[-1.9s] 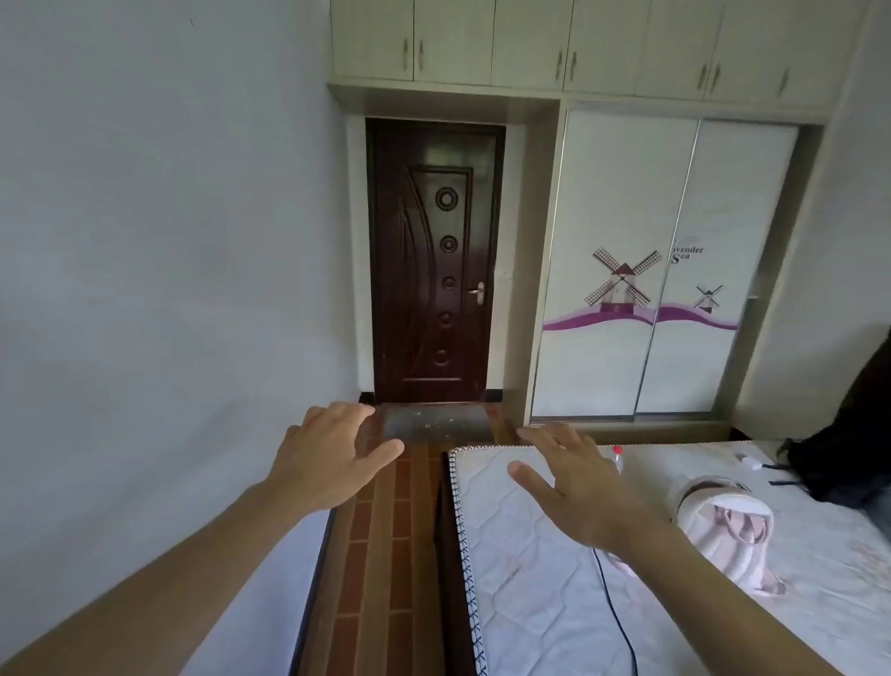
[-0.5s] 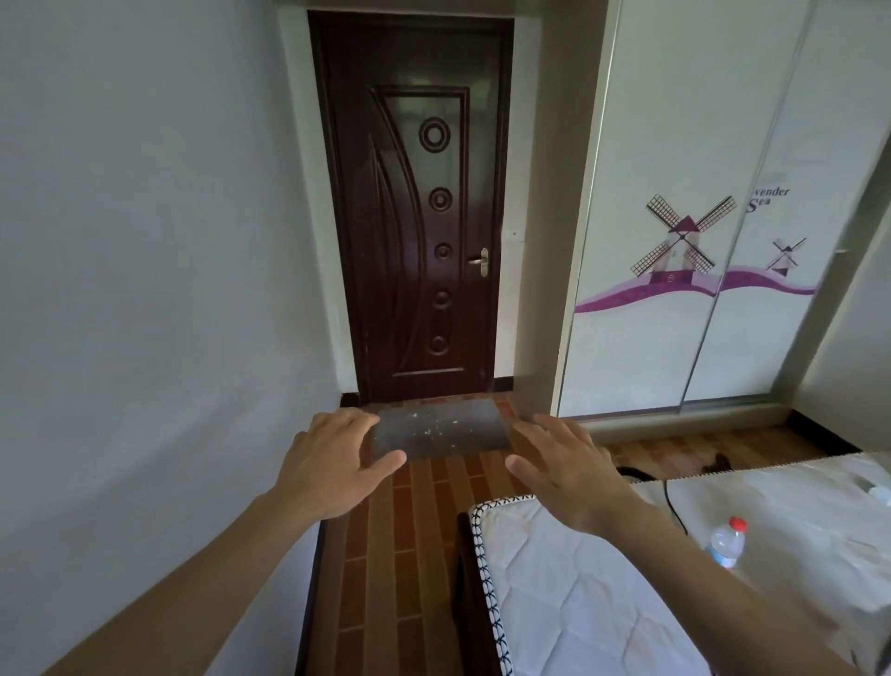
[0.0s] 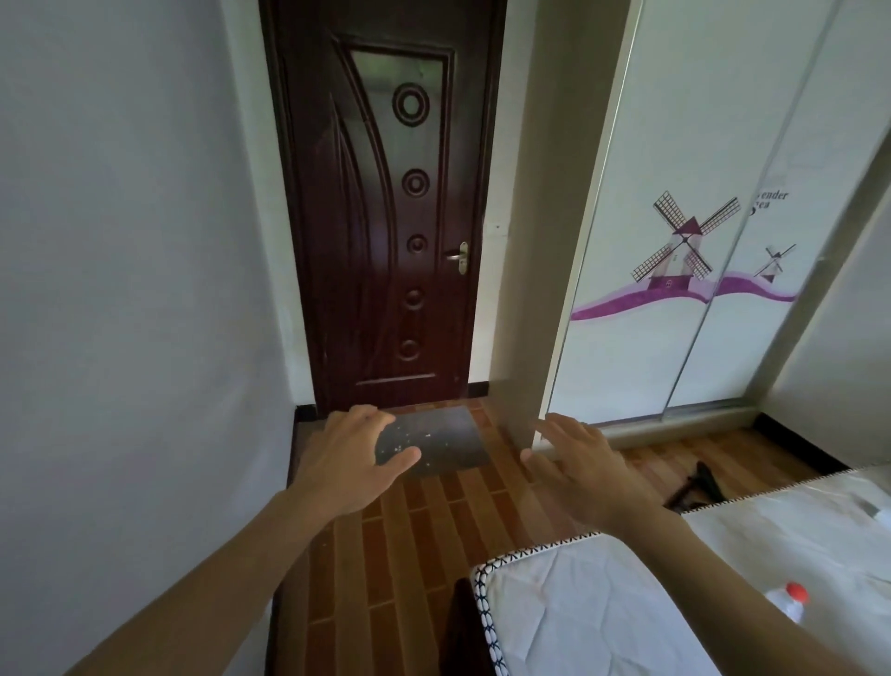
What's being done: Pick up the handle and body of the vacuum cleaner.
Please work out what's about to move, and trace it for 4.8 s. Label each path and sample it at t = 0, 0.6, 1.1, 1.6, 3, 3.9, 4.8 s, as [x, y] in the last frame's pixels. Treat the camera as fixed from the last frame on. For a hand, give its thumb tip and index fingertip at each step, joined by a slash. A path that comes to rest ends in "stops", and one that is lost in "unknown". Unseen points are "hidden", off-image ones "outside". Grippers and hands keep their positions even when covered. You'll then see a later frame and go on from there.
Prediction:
left hand: [420, 447]/[397, 414] [418, 325]/[405, 312] [435, 286]/[431, 278] [488, 282]/[493, 282] [669, 313]/[675, 314] [709, 386]/[709, 388] [688, 471]/[690, 470]
right hand: [524, 448]/[526, 419] [482, 330]/[489, 324] [478, 294]/[492, 290] [524, 302]/[543, 302] [685, 326]/[704, 335] [731, 404]/[741, 411] [709, 491]/[717, 493]

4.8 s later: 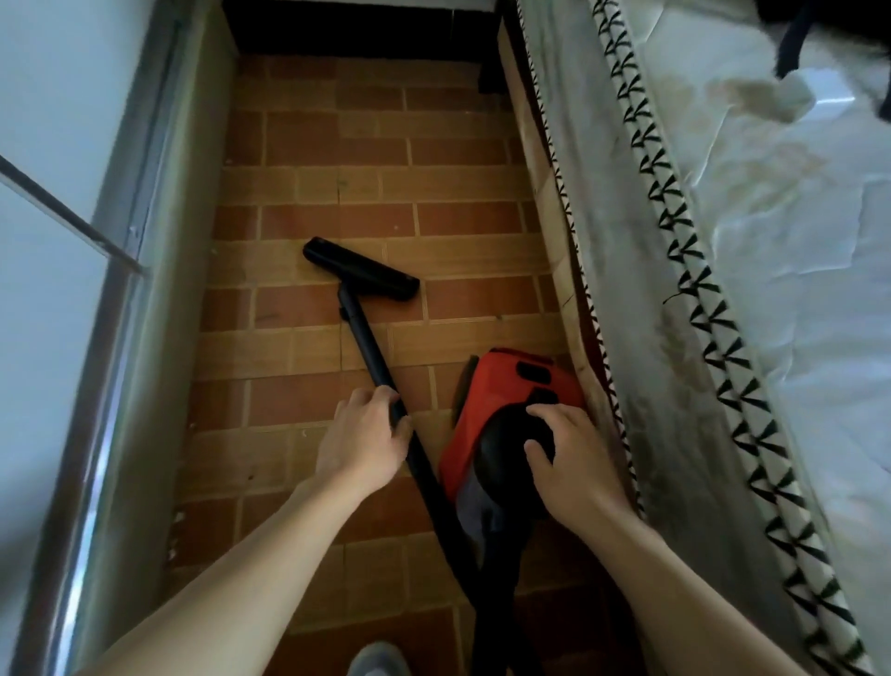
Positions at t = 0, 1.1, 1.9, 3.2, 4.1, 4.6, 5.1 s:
red and grey vacuum cleaner body: [507, 439] [507, 440] [501, 447] outside outside outside outside
black vacuum wand with floor nozzle: [380, 374] [360, 371] [389, 366] outside hidden hidden hidden
left hand: [410, 413]/[394, 387] [394, 421]/[372, 403] [438, 469]/[416, 475] unknown
right hand: [529, 436]/[527, 404] [531, 431]/[537, 392] [532, 474]/[515, 468] outside unknown

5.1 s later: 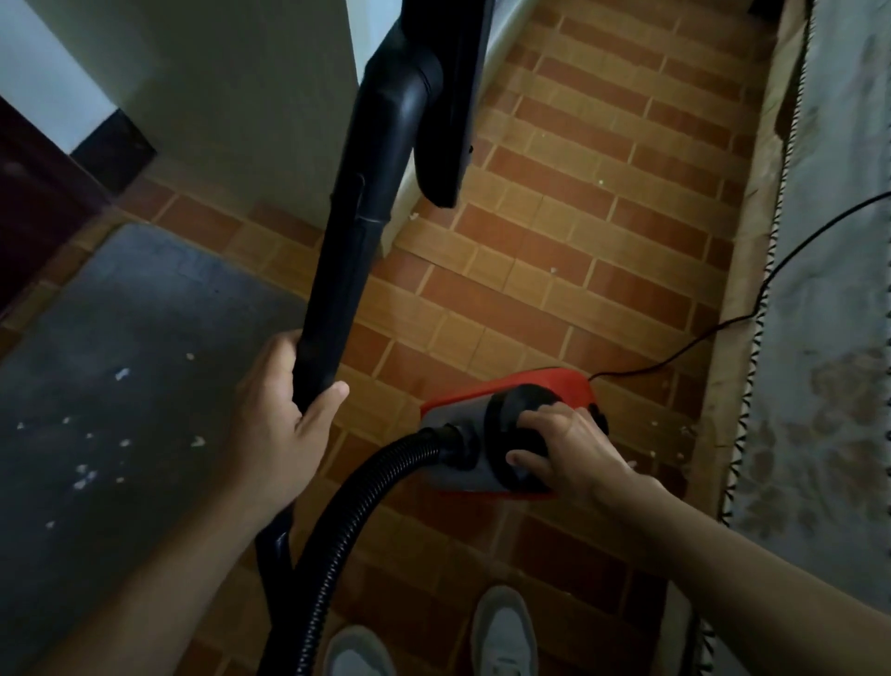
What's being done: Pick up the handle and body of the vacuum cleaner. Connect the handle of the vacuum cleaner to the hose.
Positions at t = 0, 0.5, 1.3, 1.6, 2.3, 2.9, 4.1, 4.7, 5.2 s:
red and grey vacuum cleaner body: [507, 433] [502, 417] [524, 405] stops
black vacuum wand with floor nozzle: [349, 251] [364, 260] [306, 163] [43, 104] outside outside [382, 434] [417, 416] [418, 411]
left hand: [344, 381]/[328, 365] [369, 376]/[353, 362] [338, 314]/[320, 307] [120, 268]/[140, 282] outside outside [394, 463]/[365, 428] [422, 442]/[393, 399] [424, 437]/[406, 405]
right hand: [505, 448]/[515, 427] [493, 420]/[501, 395] [375, 354]/[374, 302] [129, 374]/[116, 286] outside [149, 563]/[157, 517] [548, 433]/[587, 399] [537, 461]/[585, 390] [542, 462]/[584, 399]

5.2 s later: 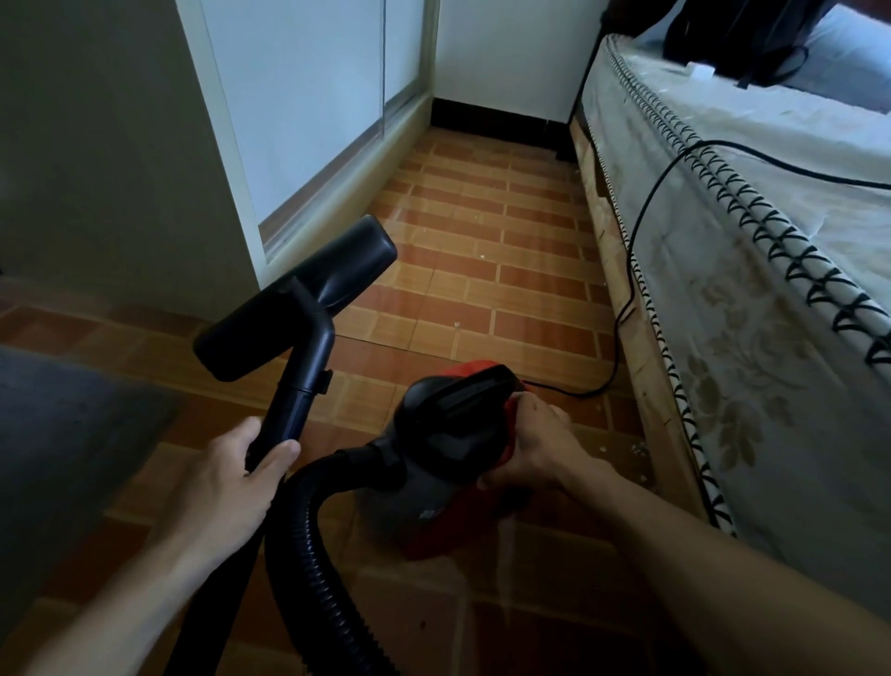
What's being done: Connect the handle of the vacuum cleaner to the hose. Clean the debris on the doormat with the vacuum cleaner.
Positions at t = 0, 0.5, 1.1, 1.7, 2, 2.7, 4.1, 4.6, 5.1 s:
black vacuum wand with floor nozzle: [288, 411] [223, 415] [232, 450] [218, 431] [70, 504] outside outside outside outside
left hand: [296, 439]/[274, 415] [237, 446]/[194, 421] [245, 487]/[198, 456] [229, 455]/[198, 436] [89, 525]/[64, 525] outside outside outside outside
right hand: [479, 481]/[508, 398] [473, 484]/[512, 397] [479, 492]/[504, 400] [485, 492]/[493, 406] [388, 392]/[417, 392] outside outside outside outside

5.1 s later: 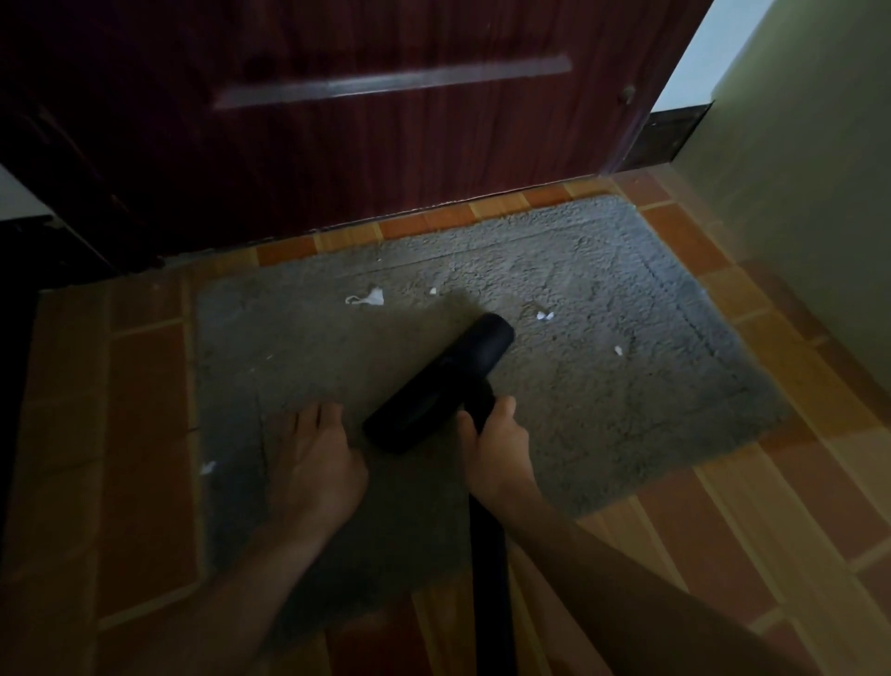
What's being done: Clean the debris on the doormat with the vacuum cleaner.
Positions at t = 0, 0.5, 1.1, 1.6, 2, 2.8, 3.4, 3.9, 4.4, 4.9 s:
black vacuum wand with floor nozzle: [480, 415] [553, 466] [479, 375] [498, 389] [440, 396] [401, 330] [403, 341] [393, 309] [439, 342] [435, 440]
left hand: [349, 449]/[338, 409] [396, 459]/[388, 415] [373, 426]/[368, 380] [381, 409]/[376, 369] [359, 402]/[356, 363] [337, 362]/[334, 314] [339, 374]/[329, 326] [327, 332]/[313, 301] [368, 365]/[355, 330] [360, 475]/[345, 429]
right hand: [466, 409]/[485, 413] [539, 464]/[555, 473] [465, 363]/[484, 368] [485, 382]/[503, 386] [423, 394]/[440, 392] [381, 320]/[402, 320] [390, 353]/[403, 331] [379, 318]/[391, 298] [424, 353]/[439, 334] [417, 460]/[433, 429]

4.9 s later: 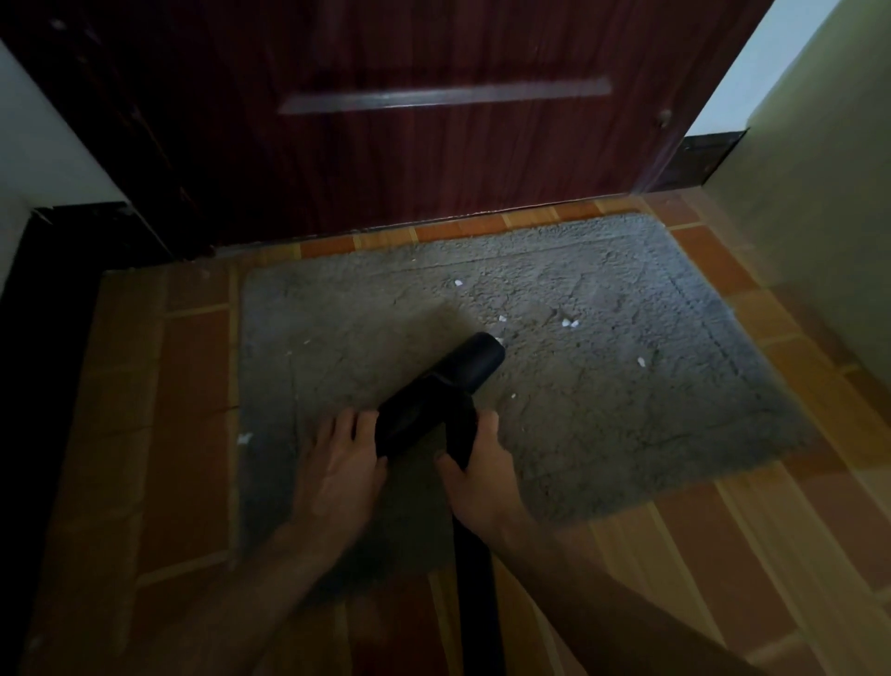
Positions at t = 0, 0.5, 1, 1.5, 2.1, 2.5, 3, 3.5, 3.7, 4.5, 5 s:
black vacuum wand with floor nozzle: [461, 432] [523, 378] [630, 353] [551, 337] [570, 390] [488, 349] [514, 405] [506, 354] [520, 335] [506, 373] [479, 399]
left hand: [387, 461]/[376, 416] [447, 389]/[439, 356] [558, 343]/[554, 315] [483, 335]/[479, 305] [494, 388]/[489, 355] [418, 357]/[411, 325] [439, 416]/[431, 377] [434, 355]/[426, 324] [450, 332]/[443, 304] [431, 378]/[424, 345] [391, 411]/[383, 375]
right hand: [444, 449]/[460, 422] [510, 388]/[527, 368] [612, 357]/[635, 346] [542, 339]/[562, 322] [558, 399]/[575, 374] [480, 353]/[497, 330] [504, 418]/[517, 389] [497, 363]/[512, 337] [507, 338]/[524, 316] [494, 385]/[509, 357] [468, 409]/[484, 386]

